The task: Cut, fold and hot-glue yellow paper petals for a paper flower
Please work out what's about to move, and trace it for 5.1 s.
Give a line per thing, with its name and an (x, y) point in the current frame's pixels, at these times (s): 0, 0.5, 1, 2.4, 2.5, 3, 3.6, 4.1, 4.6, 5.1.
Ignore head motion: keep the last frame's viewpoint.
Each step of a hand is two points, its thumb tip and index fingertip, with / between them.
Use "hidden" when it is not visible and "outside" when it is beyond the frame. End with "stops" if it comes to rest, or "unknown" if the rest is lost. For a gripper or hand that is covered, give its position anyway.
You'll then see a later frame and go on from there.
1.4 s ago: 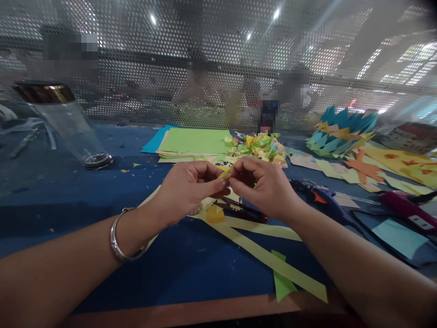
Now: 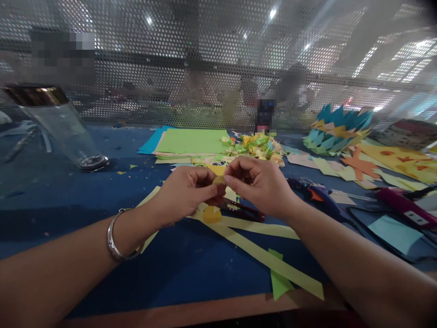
pale yellow paper petal: (220, 181) (221, 185) (224, 223) (220, 227) stops
golden yellow paper petal: (212, 215) (212, 215) (215, 215) (216, 181) (216, 182) (216, 186) (215, 184) (217, 183) (217, 181) (221, 172)
left hand: (229, 189)/(223, 195) (228, 194)/(216, 200) (214, 216)/(209, 209) (216, 186)/(222, 188) (219, 186)/(223, 191) (221, 195)/(216, 205) (218, 190)/(216, 197) (219, 188)/(217, 193) (222, 186)/(220, 192) (222, 177)/(222, 181)
right hand: (227, 181)/(230, 183) (226, 185)/(230, 187) (236, 215)/(239, 220) (228, 190)/(224, 191) (228, 190)/(225, 191) (226, 188)/(228, 190) (227, 186)/(229, 189) (227, 185)/(230, 188) (225, 185)/(229, 187) (227, 180)/(232, 184)

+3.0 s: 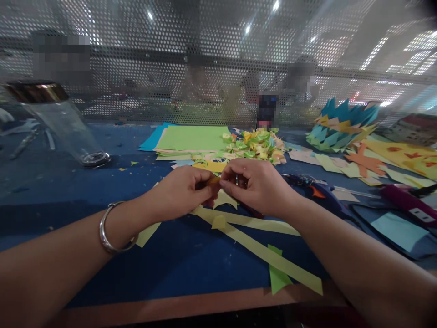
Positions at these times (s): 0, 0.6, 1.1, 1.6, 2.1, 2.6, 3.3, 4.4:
golden yellow paper petal: (214, 182) (214, 180) (216, 178) (215, 177) (219, 167) (215, 175) (215, 180) (213, 173)
left hand: (219, 190)/(215, 201) (217, 186)/(215, 193) (218, 184)/(216, 189) (220, 182)/(219, 188) (221, 173)/(221, 177) (216, 183)/(216, 183) (215, 187)/(213, 189) (213, 181)/(214, 181)

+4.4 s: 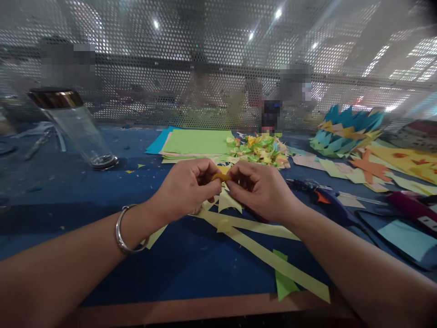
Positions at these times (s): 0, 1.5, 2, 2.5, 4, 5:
left hand: (221, 185)/(221, 184) (226, 175)/(220, 178) (233, 177)/(231, 173) (231, 175)/(228, 175) (232, 186)/(231, 190) (222, 169)/(222, 179)
right hand: (230, 187)/(233, 189) (231, 185)/(228, 185) (233, 179)/(234, 179) (231, 180)/(233, 178) (231, 181)/(233, 182) (251, 197)/(251, 197)

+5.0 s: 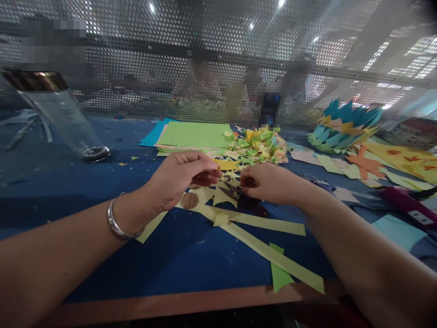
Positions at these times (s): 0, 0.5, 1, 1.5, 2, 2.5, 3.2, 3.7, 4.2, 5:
golden yellow paper petal: (218, 169) (211, 157) (206, 156) (206, 156) (207, 165) hidden hidden (202, 159) (222, 170) (228, 171)
thin blue stick: (236, 180) (230, 167) (226, 167) (226, 168) (227, 174) (227, 176) (229, 180) (223, 167) hidden hidden
left hand: (219, 162)/(218, 171) (212, 155)/(212, 162) (208, 152)/(206, 159) (208, 153)/(205, 159) (211, 159)/(209, 167) (209, 162)/(202, 167) (217, 165)/(213, 175) (206, 152)/(203, 161) (227, 173)/(219, 185) (223, 225)/(219, 217)
right hand: (248, 191)/(247, 190) (244, 177)/(246, 178) (242, 178)/(245, 178) (242, 179)/(245, 179) (243, 182)/(245, 182) (243, 183)/(244, 182) (237, 186)/(239, 184) (243, 182)/(245, 180) (226, 172)/(230, 177) (232, 170)/(239, 176)

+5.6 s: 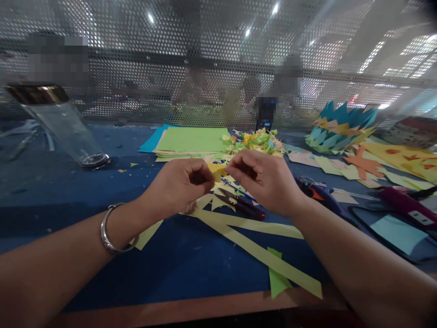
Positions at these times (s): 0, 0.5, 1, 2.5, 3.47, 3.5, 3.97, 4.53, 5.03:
pale yellow paper petal: (212, 182) (217, 183) (216, 187) (220, 180) (217, 178) (217, 177) (214, 178) (221, 177) (217, 173)
golden yellow paper petal: (223, 171) (218, 179) (217, 183) (220, 177) (217, 174) (217, 174) (214, 175) (222, 175) (218, 171)
left hand: (215, 185)/(215, 184) (223, 179)/(213, 168) (217, 183)/(211, 171) (219, 179)/(213, 163) (220, 176)/(209, 163) (220, 175)/(209, 164) (217, 176)/(207, 171) (222, 175)/(225, 171) (218, 173)/(218, 170)
right hand: (230, 169)/(235, 177) (225, 177)/(228, 182) (222, 180)/(226, 185) (225, 176)/(229, 179) (225, 177)/(227, 179) (225, 177)/(226, 179) (224, 172)/(225, 181) (230, 166)/(234, 175) (289, 181)/(294, 185)

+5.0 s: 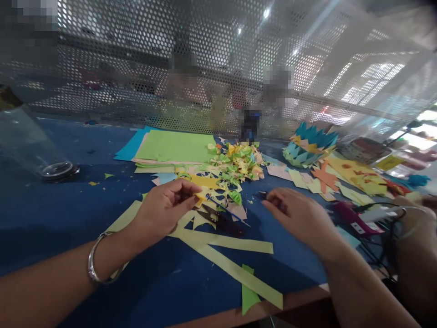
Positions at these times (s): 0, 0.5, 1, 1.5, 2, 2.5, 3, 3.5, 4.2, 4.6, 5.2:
pale yellow paper petal: (201, 198) (201, 199) (203, 200) (206, 205) (210, 207) (213, 216) (214, 220) (214, 220) (211, 206) (208, 202) (207, 208)
golden yellow paper petal: (203, 196) (203, 197) (204, 199) (208, 203) (210, 205) (213, 215) (214, 219) (214, 219) (212, 205) (209, 201) (207, 206)
thin blue stick: (225, 209) (228, 214) (228, 214) (230, 215) (232, 215) hidden hidden hidden (231, 215) (231, 215) hidden
dark blue hot glue gun: (288, 207) (289, 206) (317, 203) (300, 210) (287, 213) (271, 225) (269, 229) (271, 230) (278, 214) (279, 205) (277, 215)
left hand: (203, 199)/(203, 194) (202, 201)/(203, 194) (203, 200)/(204, 194) (203, 204)/(208, 197) (203, 208)/(209, 200) (205, 213)/(215, 209) (209, 214)/(218, 213) (207, 214)/(217, 212) (208, 208)/(210, 198) (207, 206)/(206, 198) (210, 210)/(206, 199)
right hand: (266, 204)/(270, 206) (298, 217)/(300, 215) (324, 208)/(304, 211) (313, 223)/(300, 223) (287, 235)/(283, 244) (262, 243)/(262, 250) (259, 246)/(257, 246) (261, 245)/(259, 245) (273, 227)/(292, 248) (282, 208)/(296, 217) (212, 209)/(217, 215)

